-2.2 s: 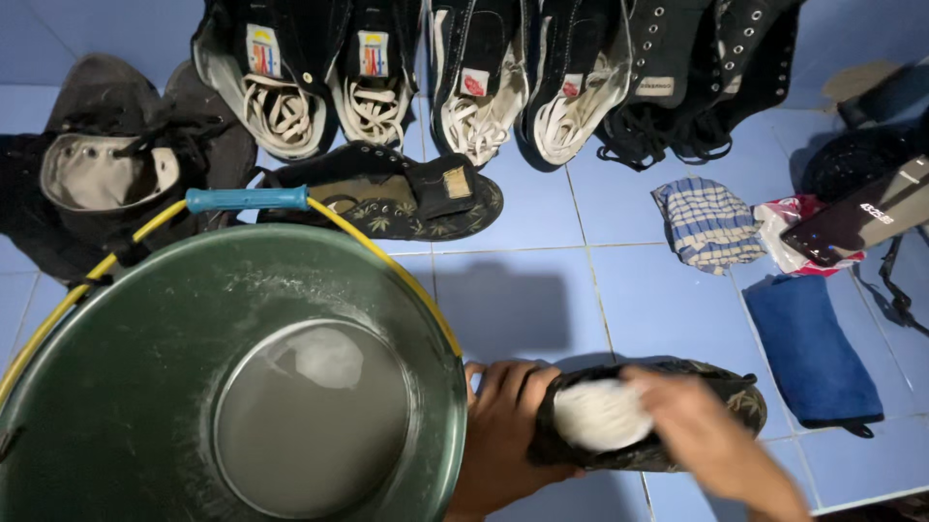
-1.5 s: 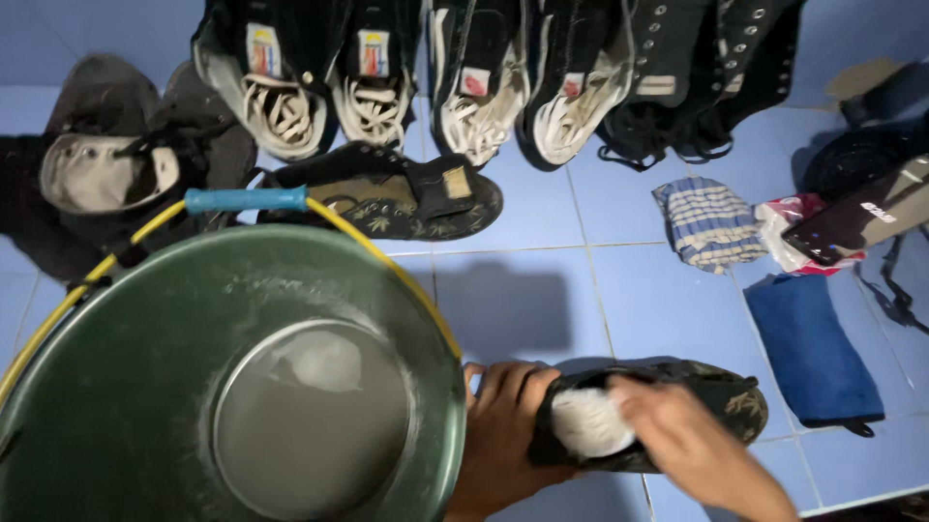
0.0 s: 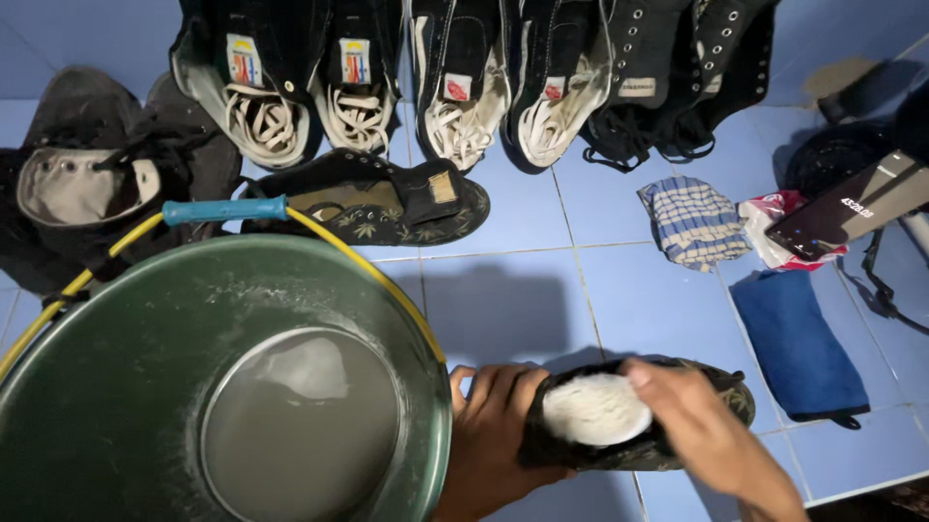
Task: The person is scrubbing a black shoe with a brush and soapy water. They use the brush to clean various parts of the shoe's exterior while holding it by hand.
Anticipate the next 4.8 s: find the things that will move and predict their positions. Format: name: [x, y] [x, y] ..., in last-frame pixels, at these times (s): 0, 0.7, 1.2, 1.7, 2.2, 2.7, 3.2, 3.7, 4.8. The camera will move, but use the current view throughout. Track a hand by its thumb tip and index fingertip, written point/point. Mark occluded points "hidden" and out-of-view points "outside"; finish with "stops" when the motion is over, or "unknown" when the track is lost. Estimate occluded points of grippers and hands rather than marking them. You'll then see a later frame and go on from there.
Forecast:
white scrub brush: [598, 410] [592, 415] [581, 421] [591, 415] [597, 411] [583, 424] [589, 414] [596, 407] [605, 435]
right hand: [635, 380]/[651, 424] [627, 403]/[621, 432] [618, 415]/[601, 388] [641, 414]/[620, 381] [656, 404]/[630, 377] [613, 417]/[591, 396] [631, 405]/[606, 399] [639, 389]/[623, 419] [659, 436]/[630, 423]

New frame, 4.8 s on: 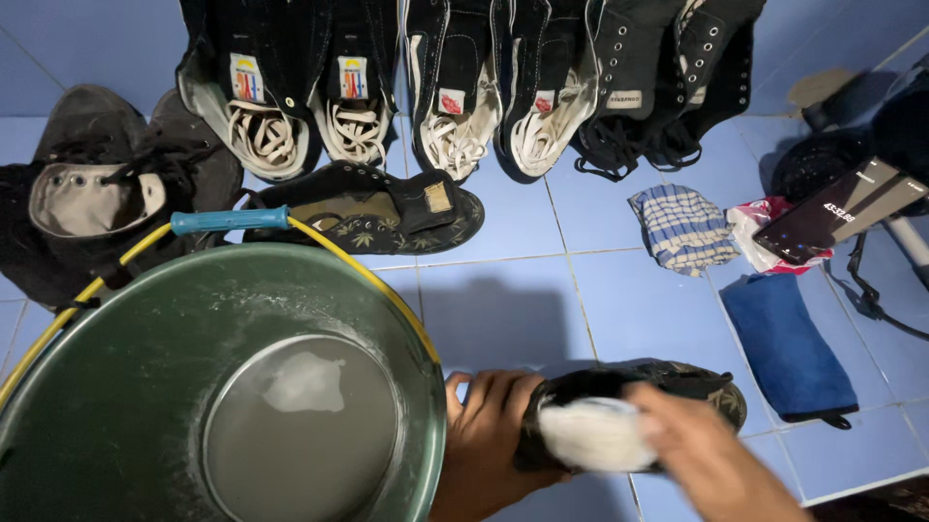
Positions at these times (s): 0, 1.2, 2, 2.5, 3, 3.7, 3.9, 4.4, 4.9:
white scrub brush: [598, 435] [576, 422] [581, 419] [571, 421] [583, 411] [571, 423] [571, 421] [576, 411] [600, 374]
right hand: [650, 434]/[623, 423] [614, 418]/[598, 387] [620, 405]/[585, 400] [602, 416]/[589, 391] [626, 404]/[620, 432] [582, 415]/[604, 436] [597, 401]/[574, 407] [592, 398]/[615, 422] [592, 424]/[603, 368]

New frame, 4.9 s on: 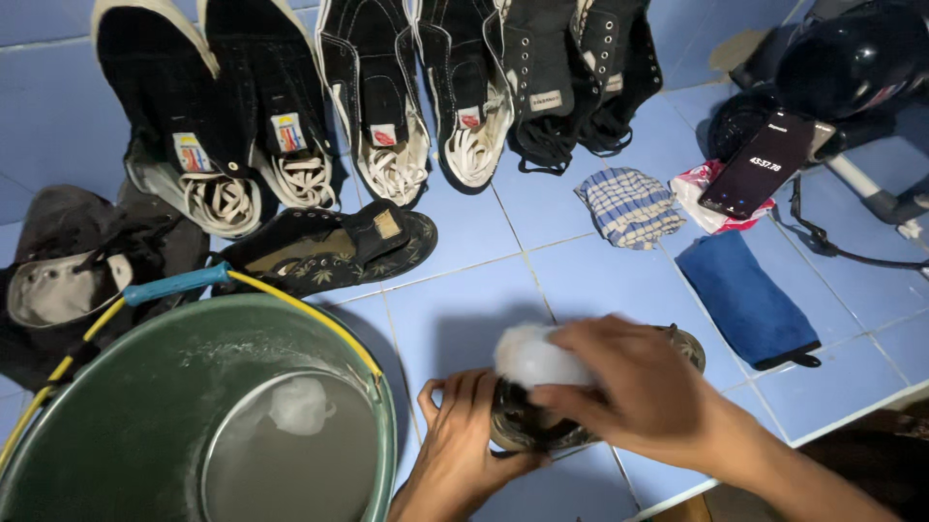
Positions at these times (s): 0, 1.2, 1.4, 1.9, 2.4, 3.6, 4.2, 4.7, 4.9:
white scrub brush: [543, 360] [512, 399] [508, 386] [525, 440] [528, 470] [516, 450] [505, 309] [496, 419] [492, 416]
left hand: [551, 475]/[511, 391] [543, 469]/[503, 398] [540, 478]/[511, 432] [522, 463]/[515, 392] [513, 443]/[515, 392] [521, 463]/[522, 387] [541, 469]/[511, 395] [511, 460]/[507, 400] [506, 440]/[509, 387]
right hand: [539, 407]/[547, 354] [511, 449]/[502, 381] [506, 414]/[505, 373] [518, 475]/[531, 425] outside/[508, 453] [500, 504]/[501, 445] [512, 358]/[512, 330] [492, 476]/[521, 469] [493, 473]/[509, 477]

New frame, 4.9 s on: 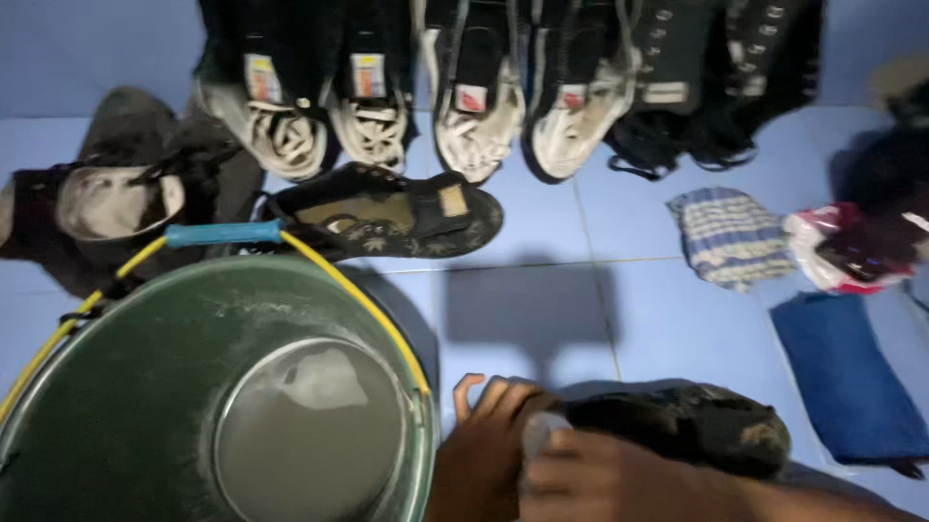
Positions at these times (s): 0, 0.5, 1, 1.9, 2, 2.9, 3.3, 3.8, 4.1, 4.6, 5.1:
white scrub brush: [546, 457] [555, 472] [550, 446] [554, 437] [560, 415] [557, 415] [551, 441] [548, 426] [562, 396] [560, 421] [549, 450]
left hand: [543, 468]/[557, 410] [537, 486]/[562, 417] [534, 487]/[553, 415] [538, 501]/[558, 411] [564, 508]/[558, 417] [542, 498]/[554, 415] [533, 487]/[558, 416] [536, 492]/[552, 414] [545, 502]/[552, 414] [545, 502]/[554, 418] [538, 492]/[553, 407]
right hand: outside [543, 471]/[570, 474] [537, 485]/[552, 479] [541, 436]/[544, 414] [545, 426]/[564, 417] [534, 451]/[563, 445] [537, 502]/[573, 501] [558, 478]/[584, 482] [538, 452]/[569, 452] [552, 478]/[579, 475] [562, 488]/[575, 496]

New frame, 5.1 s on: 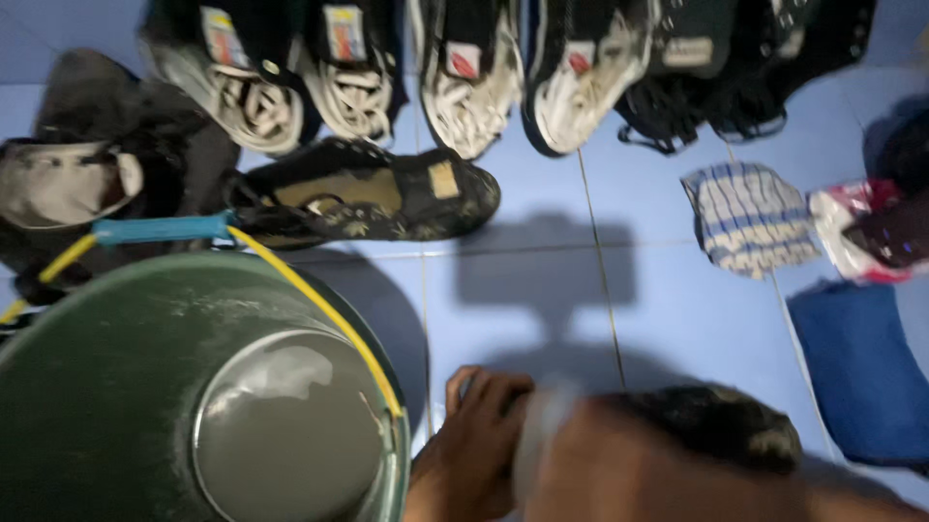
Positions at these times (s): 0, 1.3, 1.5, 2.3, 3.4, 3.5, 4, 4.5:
white scrub brush: [543, 447] [550, 431] [552, 465] [538, 414] [550, 449] [545, 423] [555, 419] [566, 415]
left hand: [530, 489]/[548, 403] [545, 508]/[552, 406] [536, 507]/[553, 402] [510, 484]/[541, 409] [528, 500]/[545, 408] [538, 504]/[545, 406] [538, 510]/[547, 411] [548, 507]/[550, 406]
right hand: [555, 487]/[569, 496] [546, 502]/[561, 495] outside [540, 487]/[565, 502] [572, 483]/[587, 495] [560, 477]/[584, 487] [557, 504]/[592, 507] [565, 490]/[590, 502]

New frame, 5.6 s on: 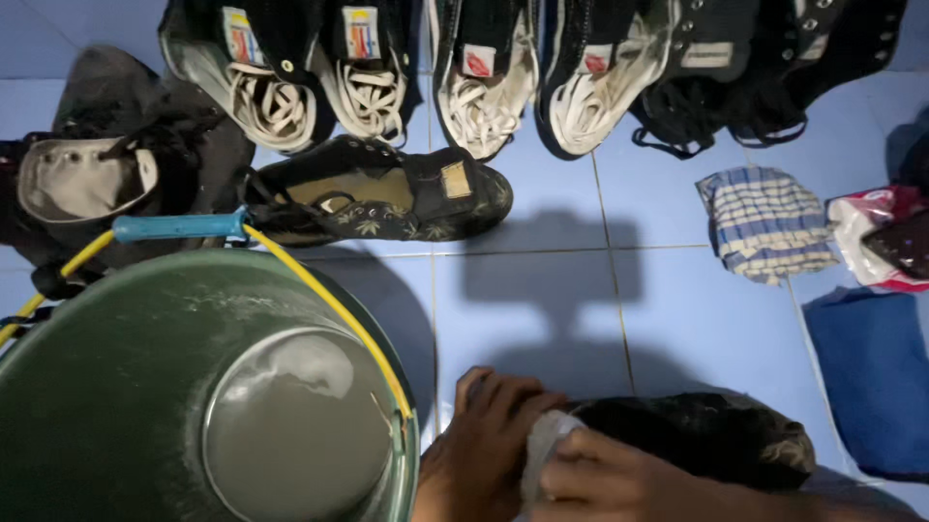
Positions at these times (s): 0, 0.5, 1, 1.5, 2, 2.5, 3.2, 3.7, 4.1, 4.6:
white scrub brush: [549, 458] [547, 448] [553, 464] [554, 454] [561, 435] [550, 455] [557, 398] [573, 373] [545, 437] [605, 381]
black leaf-print shoe: [675, 441] [674, 438] [674, 443] [673, 437] [673, 435] [675, 438] [666, 431] [663, 445] [669, 434] [658, 463]
left hand: [520, 484]/[547, 406] [522, 500]/[548, 408] [528, 486]/[551, 407] [538, 504]/[556, 404] [541, 505]/[554, 408] [527, 485]/[549, 411] [550, 499]/[551, 406] [559, 512]/[551, 409] [540, 493]/[551, 407] outside/[565, 399]
right hand: [550, 508]/[559, 504] [545, 508]/[543, 491] [573, 500]/[583, 506] [561, 500]/[576, 508] [546, 504]/[564, 505] [573, 468]/[569, 469] [543, 452]/[570, 458] [560, 475]/[574, 445] [548, 485]/[575, 486] [597, 446]/[620, 426]

